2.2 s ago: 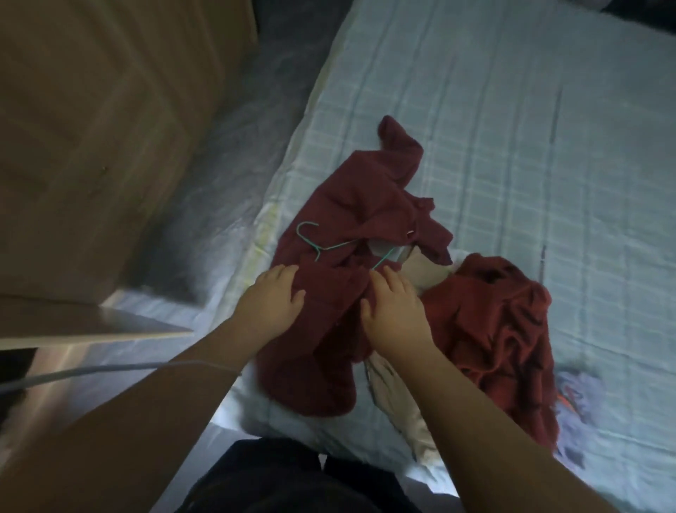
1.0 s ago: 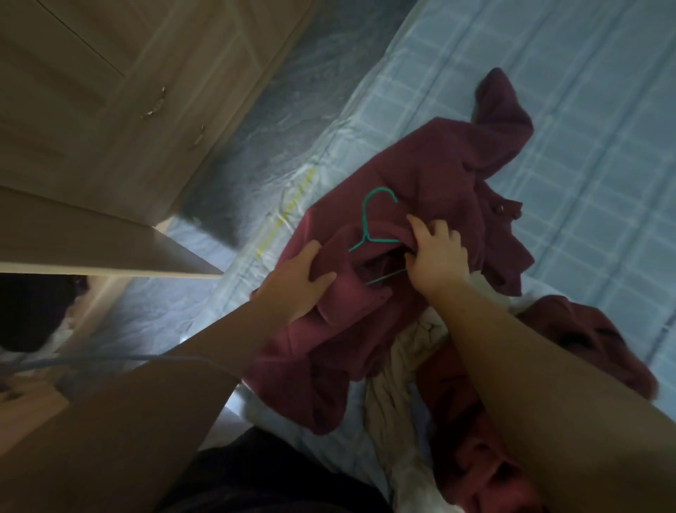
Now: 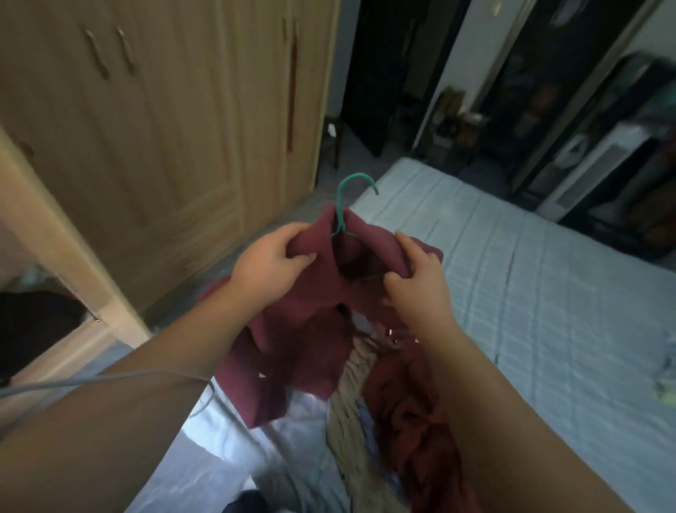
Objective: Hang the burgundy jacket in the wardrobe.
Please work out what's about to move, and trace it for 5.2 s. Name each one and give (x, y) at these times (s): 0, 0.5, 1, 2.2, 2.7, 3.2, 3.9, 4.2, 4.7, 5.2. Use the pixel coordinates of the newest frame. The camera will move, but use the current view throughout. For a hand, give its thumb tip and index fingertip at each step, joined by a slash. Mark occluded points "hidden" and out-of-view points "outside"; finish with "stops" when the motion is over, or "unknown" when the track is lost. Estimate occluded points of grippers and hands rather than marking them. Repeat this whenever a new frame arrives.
burgundy jacket on teal hanger: (322, 312) (378, 476) hidden hidden hidden hidden hidden hidden hidden hidden
left hand: (314, 255)/(312, 226) (321, 141)/(322, 41) unknown
right hand: (393, 275)/(399, 230) (579, 276)/(602, 157) unknown

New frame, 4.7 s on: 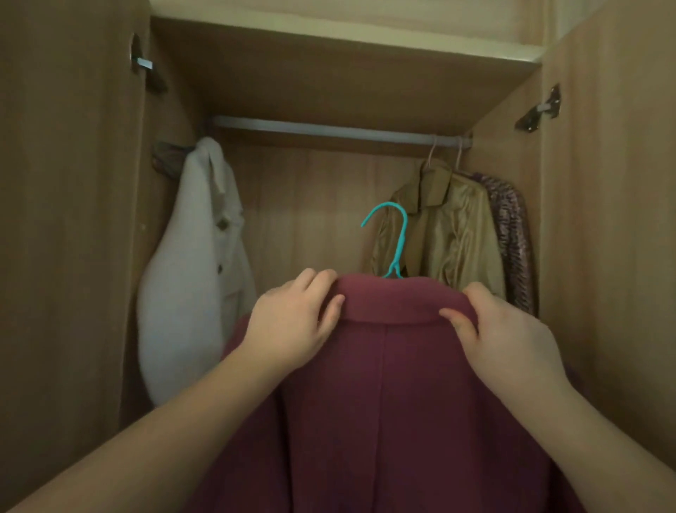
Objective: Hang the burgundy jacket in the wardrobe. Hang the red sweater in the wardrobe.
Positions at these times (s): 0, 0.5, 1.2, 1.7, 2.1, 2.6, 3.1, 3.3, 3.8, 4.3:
burgundy jacket on teal hanger: (380, 407) (399, 302) (409, 217) (414, 241) (407, 284) stops
left hand: (342, 299)/(335, 280) (365, 232)/(355, 230) (397, 181)/(387, 157) (397, 204)/(393, 184) (531, 311)/(542, 272) unknown
right hand: (443, 313)/(467, 314) (428, 231)/(447, 229) (424, 154)/(439, 154) (430, 192)/(430, 170) (561, 328)/(569, 293) unknown

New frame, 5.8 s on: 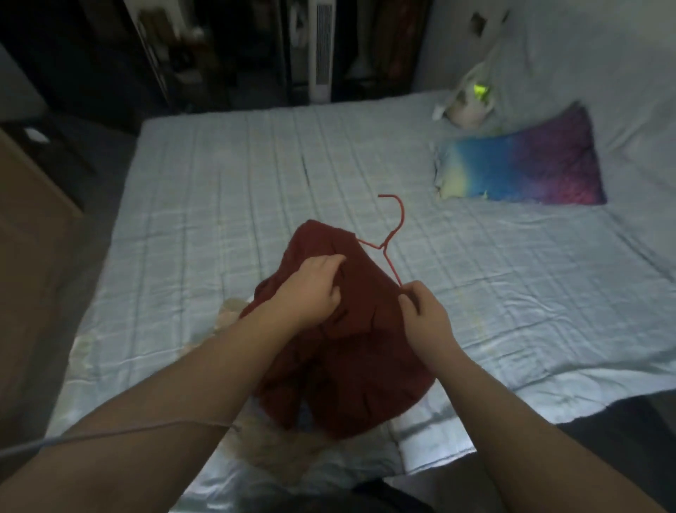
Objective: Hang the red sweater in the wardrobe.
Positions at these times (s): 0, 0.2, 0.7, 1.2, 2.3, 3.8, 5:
red patterned sweater on orange hanger: (343, 338) (339, 331) (364, 222) (261, 109) hidden hidden hidden
left hand: (335, 287)/(340, 253) (303, 233)/(293, 180) outside unknown
right hand: (402, 298)/(397, 298) (404, 246)/(400, 248) outside outside unknown

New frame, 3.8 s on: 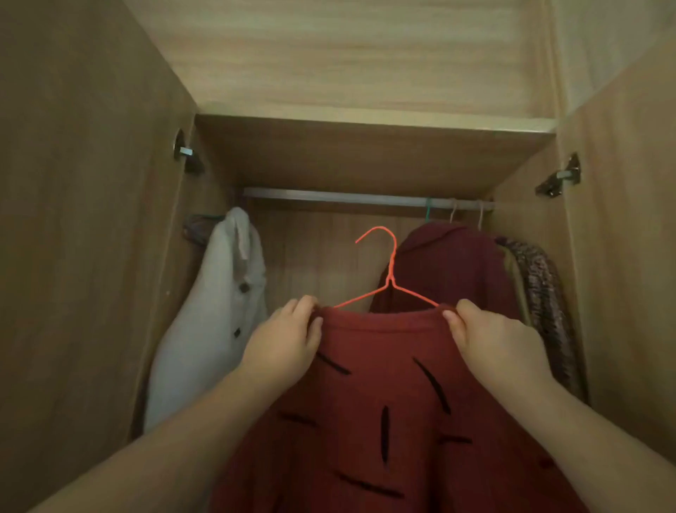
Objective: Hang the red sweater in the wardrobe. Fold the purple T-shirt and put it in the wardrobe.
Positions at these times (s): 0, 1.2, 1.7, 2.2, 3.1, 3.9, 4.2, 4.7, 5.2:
red patterned sweater on orange hanger: (386, 418) (401, 303) (429, 342) hidden hidden hidden hidden hidden hidden
left hand: (321, 320)/(319, 308) (387, 270)/(384, 248) (579, 393)/(590, 344) unknown
right hand: (444, 319)/(469, 329) (425, 244)/(436, 245) (652, 422)/(650, 366) unknown

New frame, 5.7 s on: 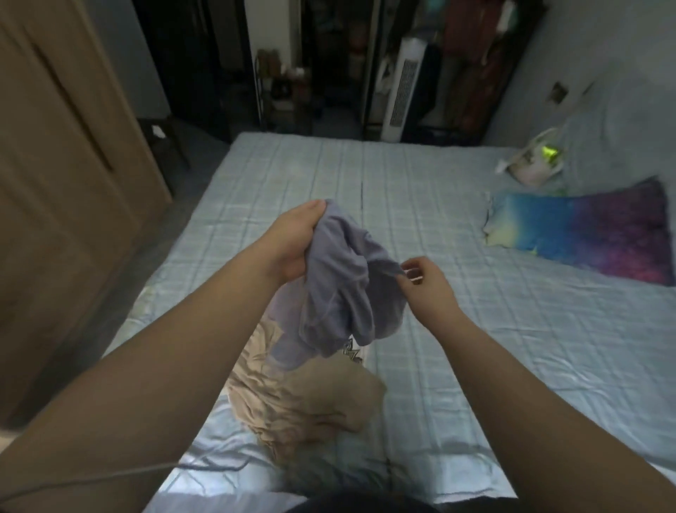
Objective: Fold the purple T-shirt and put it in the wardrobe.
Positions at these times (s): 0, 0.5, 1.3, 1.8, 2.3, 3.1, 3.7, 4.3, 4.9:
purple polo T-shirt: (338, 286) (361, 272) (346, 270) (296, 298) (349, 250) (458, 251) (628, 223) outside outside
left hand: (325, 205)/(338, 212) (360, 162)/(370, 174) (305, 191)/(315, 201) (348, 150)/(347, 167) (297, 214)/(319, 193) (392, 134)/(387, 153) (533, 78)/(544, 81) (559, 81)/(561, 92) (649, 79)/(637, 102)
right hand: (396, 272)/(398, 269) (385, 204)/(371, 188) (417, 167)/(392, 189) (337, 178)/(332, 149) (396, 58)/(379, 66) (611, 102)/(604, 107) outside outside outside

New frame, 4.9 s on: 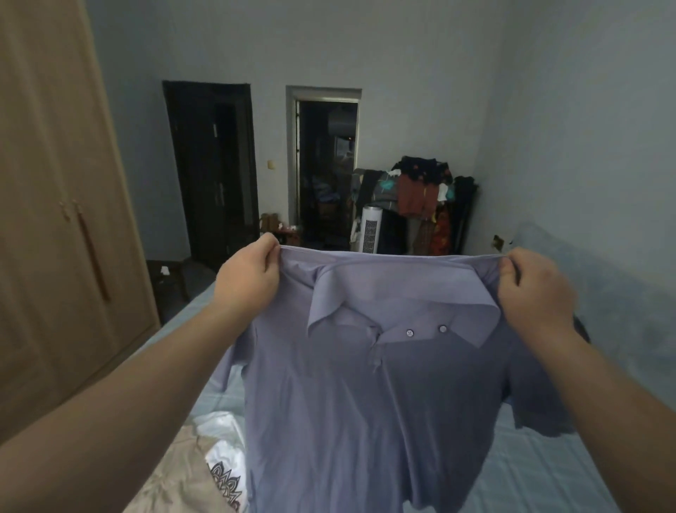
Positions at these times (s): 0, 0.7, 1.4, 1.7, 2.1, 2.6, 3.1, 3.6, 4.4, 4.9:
purple polo T-shirt: (375, 386) (424, 436) (398, 473) (398, 485) (396, 478) (396, 478) (396, 478) (396, 478) (384, 469) (393, 483)
left hand: (276, 247)/(277, 259) (318, 319)/(322, 324) (338, 387)/(336, 392) (340, 405)/(335, 406) (362, 408)/(355, 401) (349, 429)/(358, 415) (372, 427)/(365, 414) (291, 439)/(287, 431) (271, 439)/(275, 432) (293, 461)/(289, 469)
right hand: (508, 260)/(513, 275) (511, 312)/(518, 321) (435, 392)/(436, 397) (429, 401)/(431, 403) (422, 404)/(420, 397) (434, 430)/(418, 415) (401, 425)/(403, 411) (345, 433)/(343, 419) (314, 440)/(316, 424) (312, 445)/(314, 428)

